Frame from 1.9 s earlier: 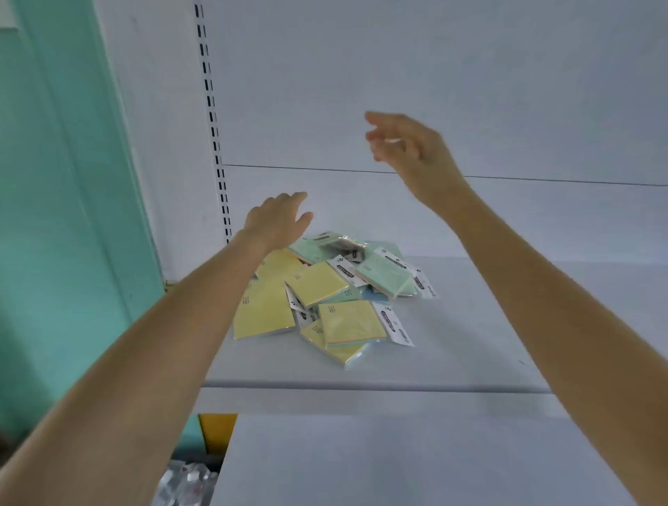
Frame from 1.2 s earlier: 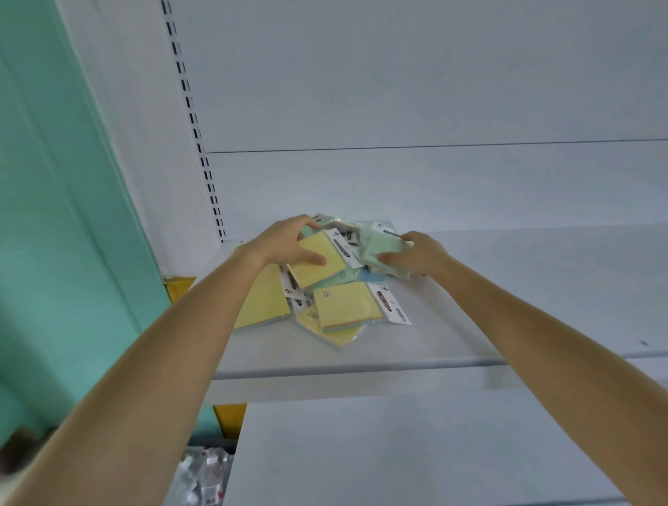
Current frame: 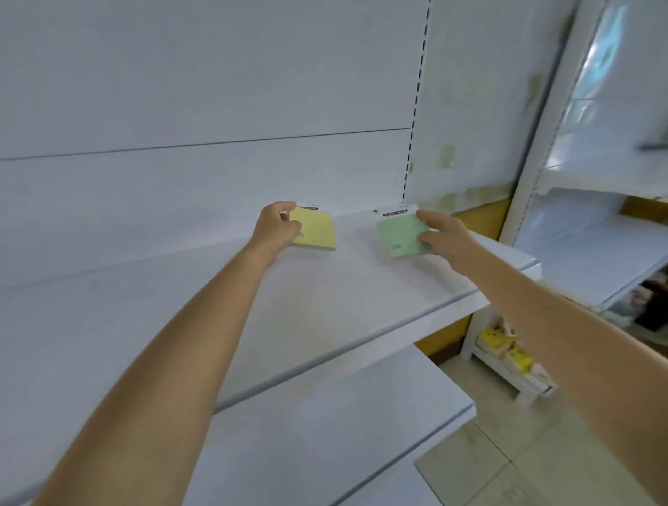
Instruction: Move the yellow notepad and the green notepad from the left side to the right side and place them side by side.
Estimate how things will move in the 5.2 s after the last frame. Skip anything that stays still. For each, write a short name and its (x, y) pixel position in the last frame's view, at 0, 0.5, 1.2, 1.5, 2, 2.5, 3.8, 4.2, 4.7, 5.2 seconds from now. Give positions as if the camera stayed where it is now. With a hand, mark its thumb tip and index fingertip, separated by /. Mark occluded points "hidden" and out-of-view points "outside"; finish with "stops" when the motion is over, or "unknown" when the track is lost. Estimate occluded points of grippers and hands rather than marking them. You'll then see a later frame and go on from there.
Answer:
yellow notepad: (312, 227) (355, 221) (361, 225) (363, 222) (358, 229) stops
green notepad: (403, 234) (416, 209) (413, 210) (410, 209) (414, 214) stops
left hand: (293, 224)/(295, 203) (344, 218)/(335, 206) (363, 232)/(345, 225) (364, 227)/(349, 219) (309, 209)/(290, 199) outside outside outside outside outside
right hand: (421, 236)/(415, 214) (431, 210)/(421, 197) (407, 217)/(408, 214) (405, 216)/(406, 214) (361, 227)/(346, 213) (90, 347)/(61, 329) outside outside outside outside

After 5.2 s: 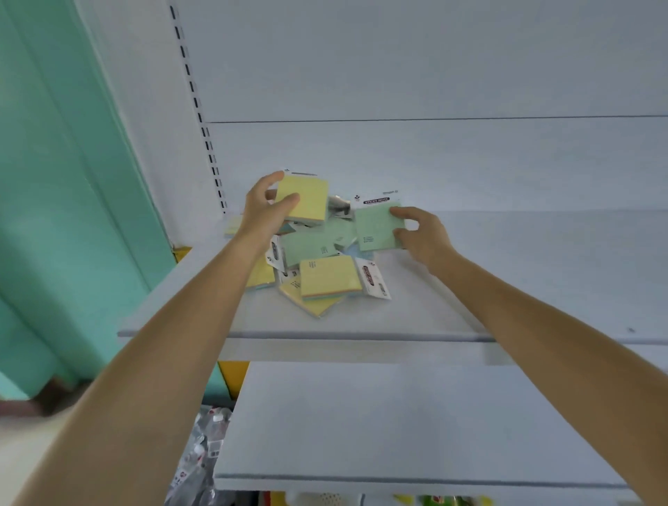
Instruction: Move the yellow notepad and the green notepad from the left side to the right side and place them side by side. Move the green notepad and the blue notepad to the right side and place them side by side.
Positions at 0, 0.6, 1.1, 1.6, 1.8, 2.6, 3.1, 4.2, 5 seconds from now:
yellow notepad: (303, 197) (624, 227) outside outside outside outside stops
green notepad: (378, 225) outside outside outside outside outside outside stops
green notepad: (309, 246) (309, 246) (309, 246) (309, 246) (309, 246) (309, 246) (309, 246) (309, 246) (337, 233)
blue notepad: (358, 251) (358, 251) (358, 251) (358, 251) (358, 251) (358, 251) (358, 251) (358, 251) (415, 238)
left hand: (300, 193)/(289, 170) (607, 224)/(593, 201) outside outside outside outside outside (321, 247)/(315, 268) (355, 247)/(335, 216)
right hand: (399, 231)/(391, 209) outside outside outside outside outside outside (392, 250)/(381, 257) (437, 245)/(421, 227)

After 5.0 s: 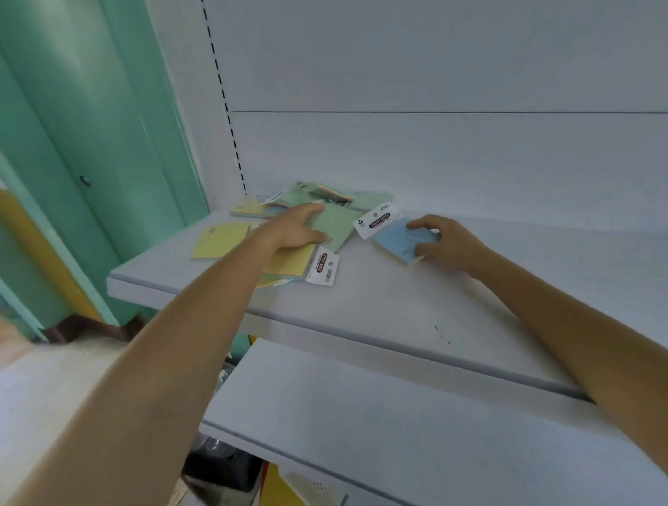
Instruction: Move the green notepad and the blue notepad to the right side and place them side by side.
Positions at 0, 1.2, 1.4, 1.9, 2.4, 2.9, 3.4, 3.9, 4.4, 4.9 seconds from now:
green notepad: (332, 224) (518, 229) (596, 229) (661, 242) (666, 240) outside outside outside outside outside
blue notepad: (404, 239) (655, 267) outside outside outside outside stops
left hand: (328, 237)/(321, 206) (494, 229)/(492, 207) (569, 229)/(564, 206) (640, 243)/(625, 220) (645, 240)/(629, 221) outside outside outside outside (481, 243)/(460, 221)
right hand: (416, 248)/(406, 227) outside outside outside outside outside outside outside outside (559, 311)/(530, 270)

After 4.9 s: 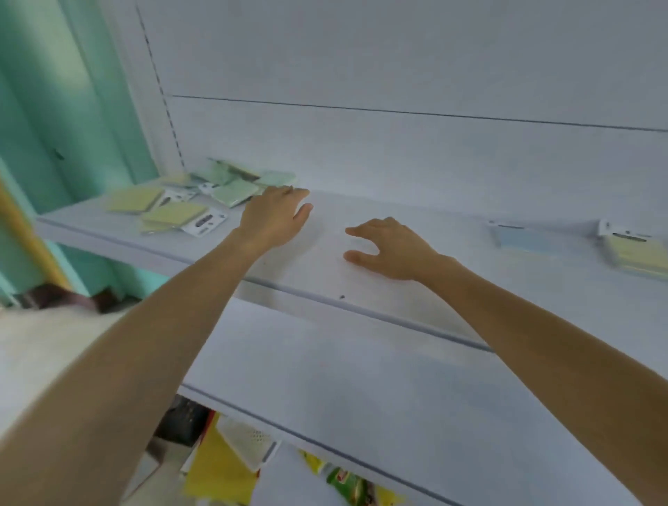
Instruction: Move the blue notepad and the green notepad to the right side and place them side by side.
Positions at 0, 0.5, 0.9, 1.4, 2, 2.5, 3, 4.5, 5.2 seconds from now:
blue notepad: hidden (194, 181) (194, 181) (197, 171) (169, 183) (209, 161) (401, 198) (512, 233) (512, 233)
green notepad: (277, 178) (277, 178) (277, 178) (278, 189) (285, 187) (299, 187) (489, 254) outside outside
left hand: (308, 203)/(305, 189) (171, 179)/(172, 170) (177, 176)/(179, 169) (206, 180)/(201, 164) (157, 174)/(173, 160) (199, 165)/(205, 148) (384, 201)/(393, 178) outside outside/(663, 279)
right hand: (345, 252)/(345, 227) (269, 189)/(273, 178) (268, 178)/(270, 181) (263, 187)/(274, 183) (289, 177)/(285, 168) (304, 192)/(308, 171) (510, 265)/(514, 235) outside outside

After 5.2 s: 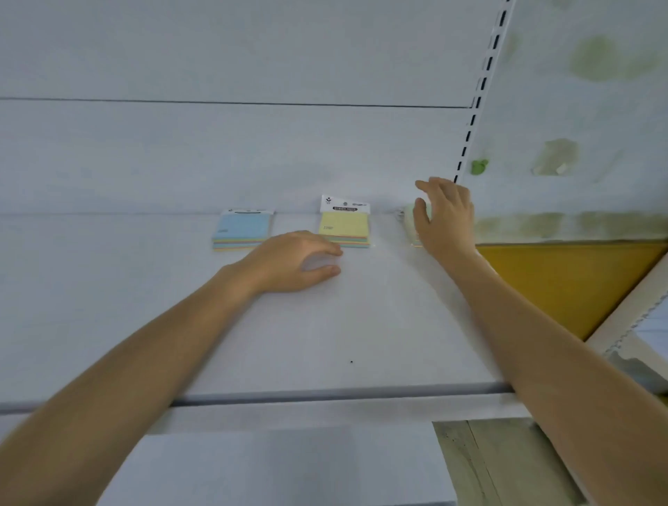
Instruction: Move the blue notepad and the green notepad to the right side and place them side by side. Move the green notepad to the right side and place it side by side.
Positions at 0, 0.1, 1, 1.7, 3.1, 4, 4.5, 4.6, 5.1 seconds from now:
green notepad: outside outside outside outside outside outside (158, 223) (206, 226) (349, 190)
green notepad: outside outside outside outside outside (40, 234) (286, 277) (331, 277) (465, 209)
left hand: (342, 268)/(343, 248) (322, 253)/(328, 238) outside outside outside outside (150, 215)/(174, 191) (194, 221)/(217, 194) (334, 190)/(348, 166)
right hand: (423, 200)/(420, 184) (384, 204)/(382, 186) outside outside outside (29, 248)/(44, 215) (299, 298)/(306, 258) (352, 293)/(355, 253) (498, 225)/(501, 193)

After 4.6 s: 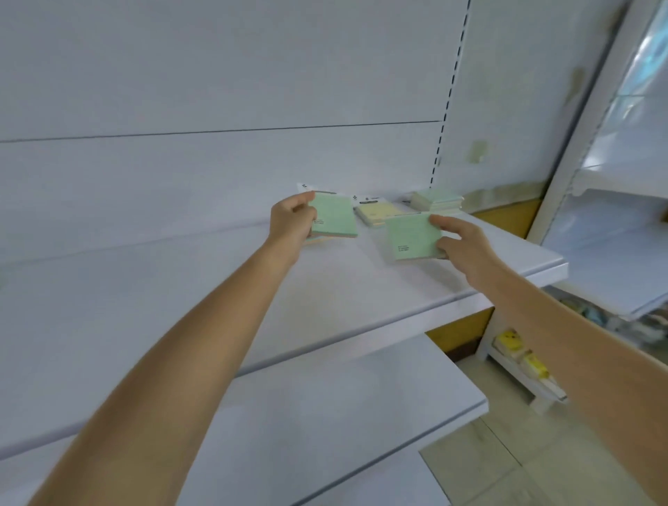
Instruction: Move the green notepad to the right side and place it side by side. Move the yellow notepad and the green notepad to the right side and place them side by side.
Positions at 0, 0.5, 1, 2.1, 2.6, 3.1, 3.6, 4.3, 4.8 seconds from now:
green notepad: (333, 215) (404, 180) (420, 178) (472, 180) (462, 185) hidden hidden hidden hidden
green notepad: (414, 237) (470, 182) (438, 187) hidden hidden hidden hidden hidden hidden
green notepad: outside outside outside outside outside outside outside outside (24, 309)
left hand: (310, 216)/(315, 196) (382, 184)/(384, 167) (385, 187)/(381, 172) (437, 183)/(421, 180) (310, 203)/(293, 194) outside outside outside outside
right hand: (442, 239)/(430, 216) (495, 187)/(487, 170) (453, 187)/(445, 190) (460, 221)/(458, 204) (356, 243)/(341, 219) (57, 333)/(44, 304) outside outside (34, 304)/(33, 276)

